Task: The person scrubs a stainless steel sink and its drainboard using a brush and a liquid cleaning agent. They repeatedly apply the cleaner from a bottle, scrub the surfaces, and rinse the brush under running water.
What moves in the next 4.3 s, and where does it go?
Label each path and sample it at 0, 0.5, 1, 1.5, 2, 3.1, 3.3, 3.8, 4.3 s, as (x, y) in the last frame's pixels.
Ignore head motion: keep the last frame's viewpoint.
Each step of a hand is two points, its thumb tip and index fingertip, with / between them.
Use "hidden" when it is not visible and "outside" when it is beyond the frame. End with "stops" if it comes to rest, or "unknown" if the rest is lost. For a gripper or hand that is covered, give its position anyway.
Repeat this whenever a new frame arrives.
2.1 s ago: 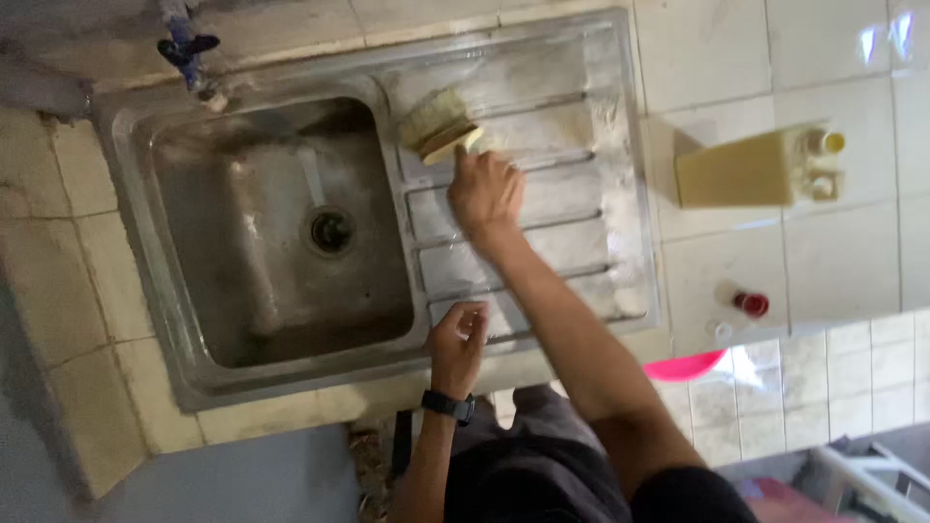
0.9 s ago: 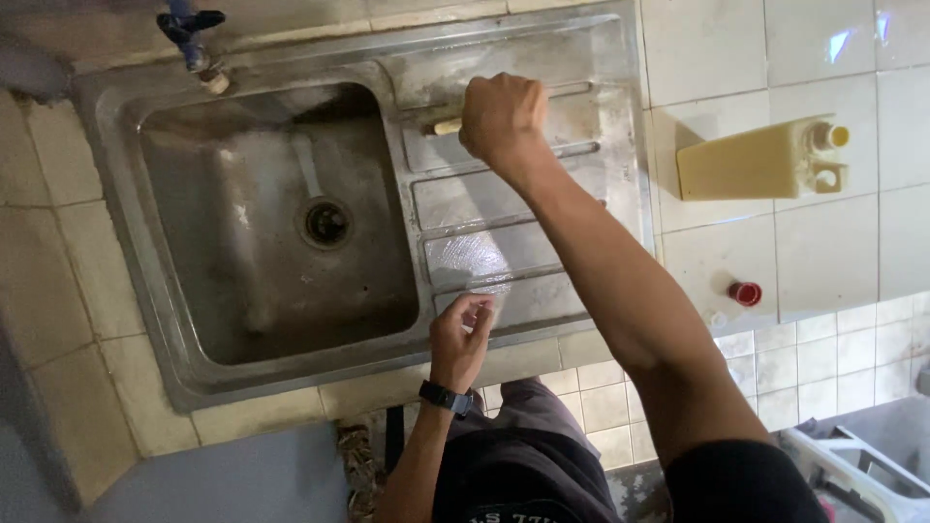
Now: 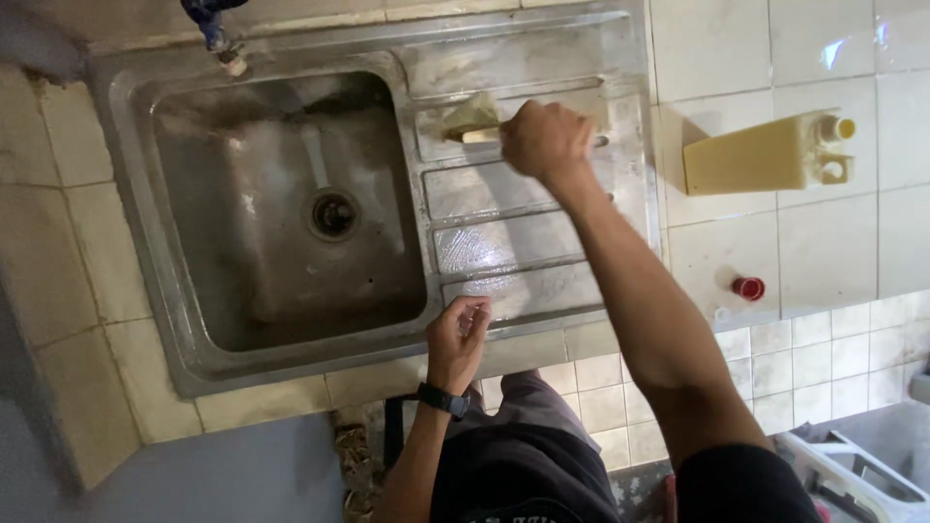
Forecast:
wide paintbrush with cream handle: (477, 132) (456, 132) (541, 74) (616, 86) (607, 122) (621, 95) (565, 134) (578, 199) (566, 225)
left hand: (488, 312)/(492, 303) (482, 316)/(486, 309) (469, 317)/(473, 306) (468, 321)/(470, 306) (504, 319)/(508, 311) (537, 326)/(534, 317) (537, 326)/(537, 314) (519, 336)/(523, 324) (495, 348)/(500, 336)
right hand: (507, 134)/(527, 140) (499, 152)/(500, 160) (568, 109)/(566, 112) (635, 107)/(648, 114) (625, 142)/(626, 161) (654, 91)/(684, 90) (591, 164)/(589, 169) (600, 233)/(590, 224) (595, 263)/(591, 267)

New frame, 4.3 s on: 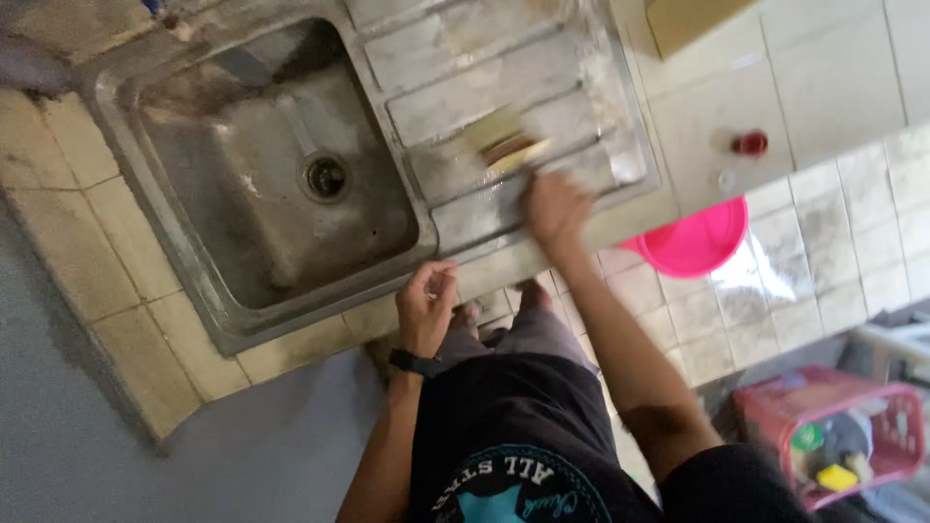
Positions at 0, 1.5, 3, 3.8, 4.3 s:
wide paintbrush with cream handle: (510, 151) (567, 63) (457, 157) (377, 126) (388, 154)
left hand: (448, 280)/(453, 269) (454, 289)/(459, 281) (436, 289)/(438, 280) (490, 269)/(487, 258) (495, 261)/(494, 252)
right hand: (545, 184)/(546, 191) (585, 87)/(586, 102) (489, 141)/(507, 143) (393, 103)/(418, 85) (413, 125)/(436, 108)

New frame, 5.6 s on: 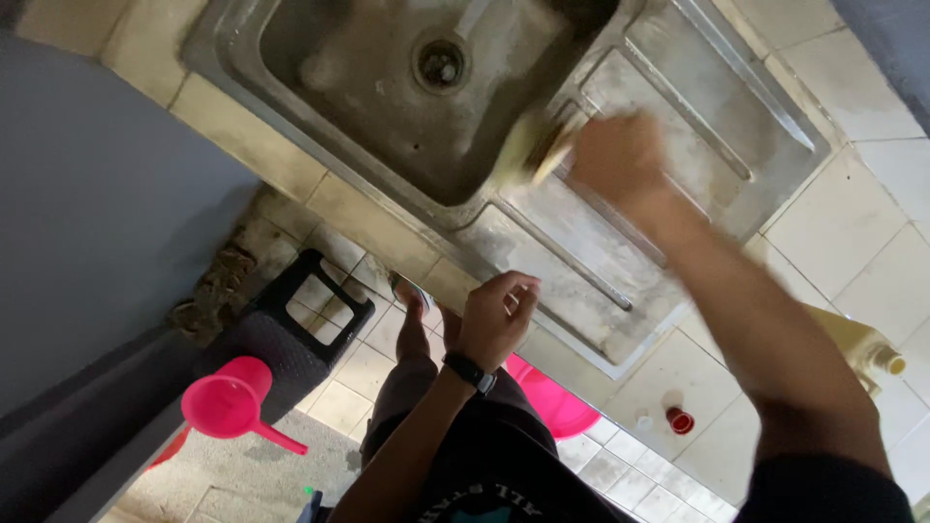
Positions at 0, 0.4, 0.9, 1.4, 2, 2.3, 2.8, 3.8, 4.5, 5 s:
wide paintbrush with cream handle: (551, 151) (594, 95) (565, 137) (575, 91) (609, 46) (623, 63) (394, 84) (319, 66) (451, 173) (469, 165)
left hand: (535, 293)/(537, 284) (557, 259)/(559, 252) (642, 184)/(627, 138) (597, 257)/(584, 261) (566, 268)/(556, 272) (570, 259)/(556, 269) (482, 267)/(484, 266) (377, 259)/(378, 265) (390, 266)/(391, 274) (397, 276)/(399, 285)
right hand: (592, 153)/(613, 168) (643, 99)/(644, 99) (600, 147)/(637, 161) (624, 102)/(650, 102) (637, 46)/(669, 54) (674, 70)/(691, 67) (466, 124)/(446, 78) (404, 78)/(414, 73) (517, 184)/(517, 184) (519, 182)/(516, 170)

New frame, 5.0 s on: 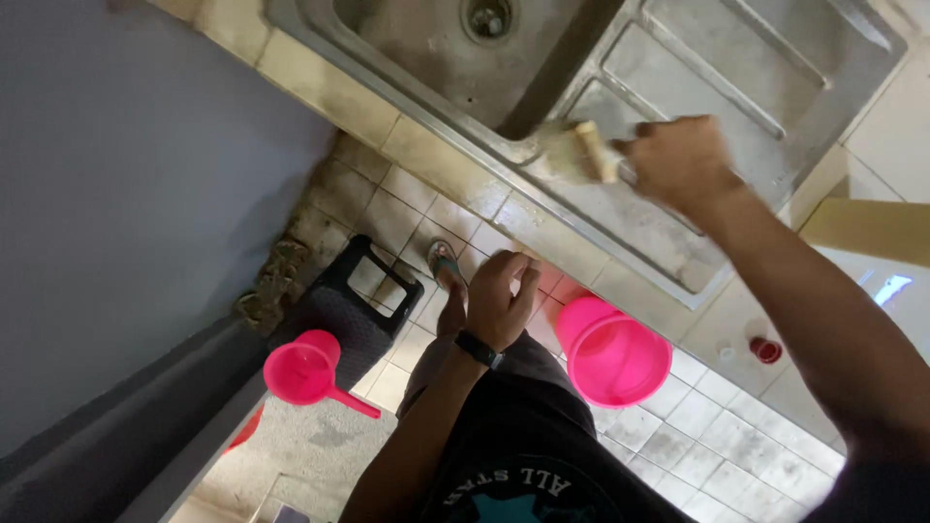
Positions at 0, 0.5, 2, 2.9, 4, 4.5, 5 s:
wide paintbrush with cream handle: (593, 153) (638, 219) hidden (566, 247) stops
pale yellow plastic cleaner bottle: (872, 230) (872, 230) (789, 154) outside outside outside outside
left hand: (535, 264)/(533, 274) (565, 282)/(562, 282) (575, 160)/(566, 166) outside outside outside outside
right hand: (633, 166)/(625, 155) (646, 276)/(655, 266) (631, 184)/(688, 178) outside outside outside outside

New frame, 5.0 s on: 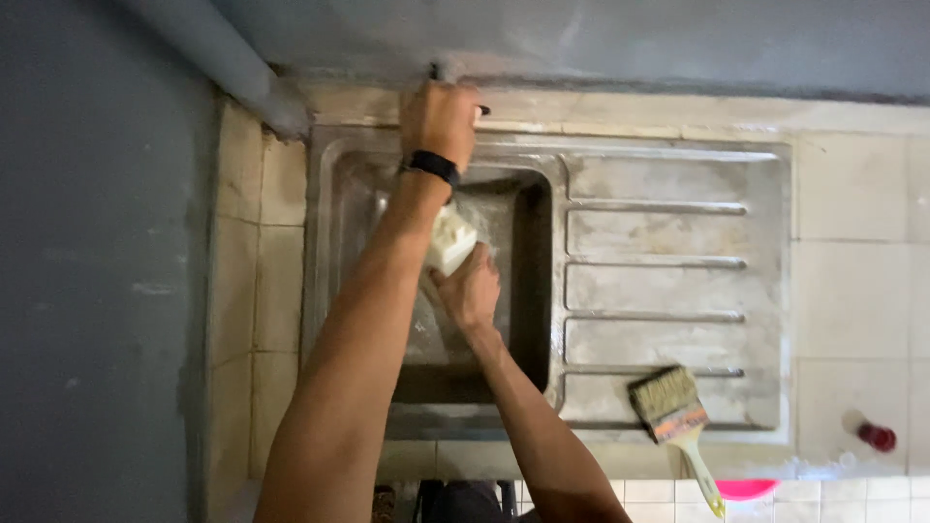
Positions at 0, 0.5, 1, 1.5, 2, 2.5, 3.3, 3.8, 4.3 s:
pale yellow plastic cleaner bottle: (449, 247) (664, 259) (740, 326) (727, 367) (720, 359) (749, 391) (769, 367) (787, 449) (782, 460)
blue tap with dark lever handle: (462, 109) (441, 113) stops
left hand: (459, 102)/(468, 122) (485, 339)/(481, 317) (604, 499)/(606, 483) (594, 504)/(599, 489) (581, 483)/(583, 469) (572, 476)/(571, 459) (564, 473)/(565, 458) (580, 481)/(581, 469) (586, 482)/(583, 467)
right hand: (433, 273)/(468, 256) (619, 263)/(677, 245) (702, 307)/(742, 306) (699, 348)/(742, 328) (694, 346)/(718, 334) (712, 366)/(726, 352) (712, 344)/(726, 341) (728, 401)/(734, 402) (730, 407)/(729, 408)

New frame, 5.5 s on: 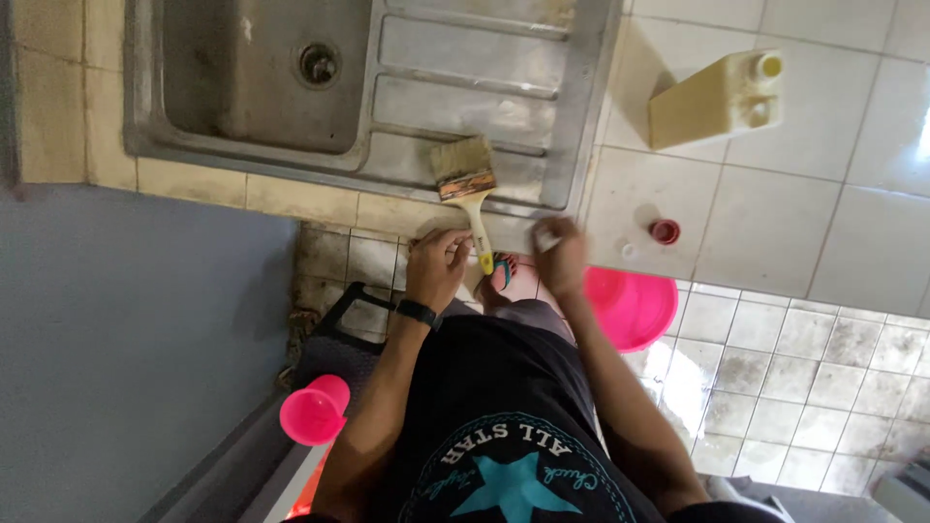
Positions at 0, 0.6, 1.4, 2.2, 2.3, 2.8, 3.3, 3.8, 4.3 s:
wide paintbrush with cream handle: (466, 186) (497, 181) (503, 12) outside outside outside outside outside outside
left hand: (465, 242)/(468, 235) (448, 237)/(450, 232) (401, 193)/(408, 190) (412, 126)/(420, 121) (431, 106)/(438, 109) (548, 10)/(552, 7) outside outside outside
right hand: (535, 231)/(544, 226) (499, 252)/(521, 241) (533, 104)/(532, 108) (645, 12)/(645, 16) (641, 2)/(638, 9) outside outside outside outside

